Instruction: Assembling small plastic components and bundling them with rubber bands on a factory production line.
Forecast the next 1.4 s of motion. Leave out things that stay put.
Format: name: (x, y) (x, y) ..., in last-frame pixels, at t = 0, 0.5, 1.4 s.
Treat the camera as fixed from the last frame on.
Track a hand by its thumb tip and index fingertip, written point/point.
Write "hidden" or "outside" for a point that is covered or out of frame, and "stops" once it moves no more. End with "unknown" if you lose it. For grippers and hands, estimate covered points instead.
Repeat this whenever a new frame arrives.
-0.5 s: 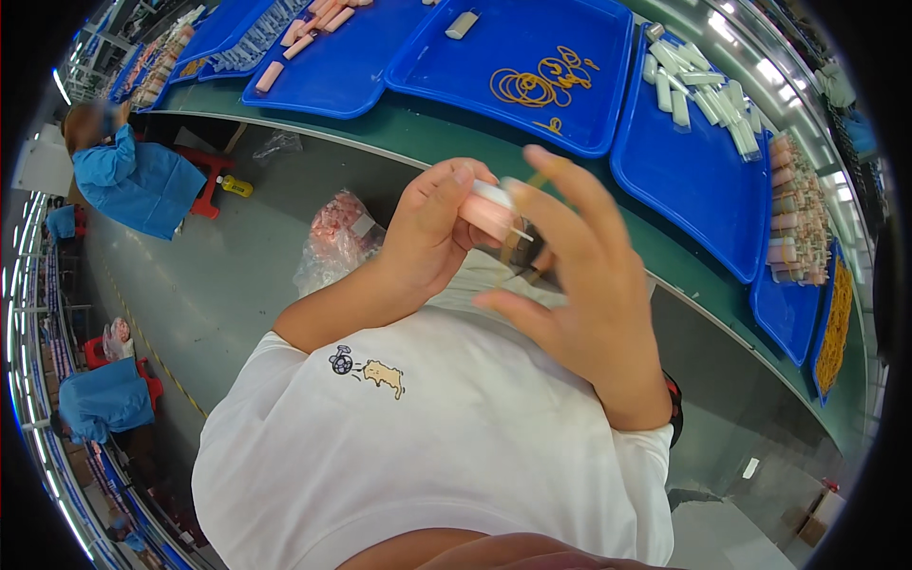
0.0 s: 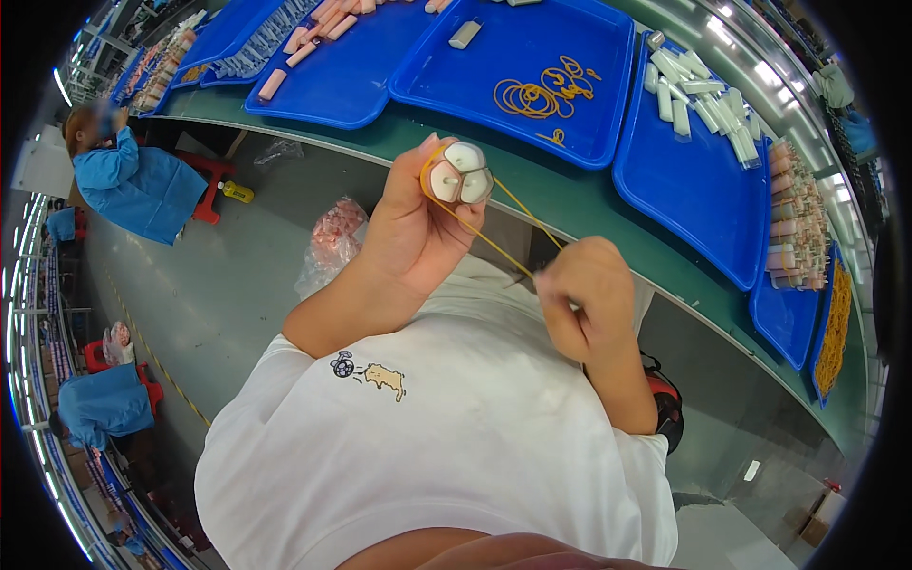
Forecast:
bunch of pink and white plastic tubes: (459, 174) (517, 244) (567, 252)
yellow rubber band: (496, 224) (541, 250) (561, 249)
left hand: (428, 138)/(458, 157) (490, 208)/(497, 206) (547, 246)/(570, 222)
right hand: (535, 291)/(542, 276) (563, 304)/(641, 186) (554, 289)/(596, 231)

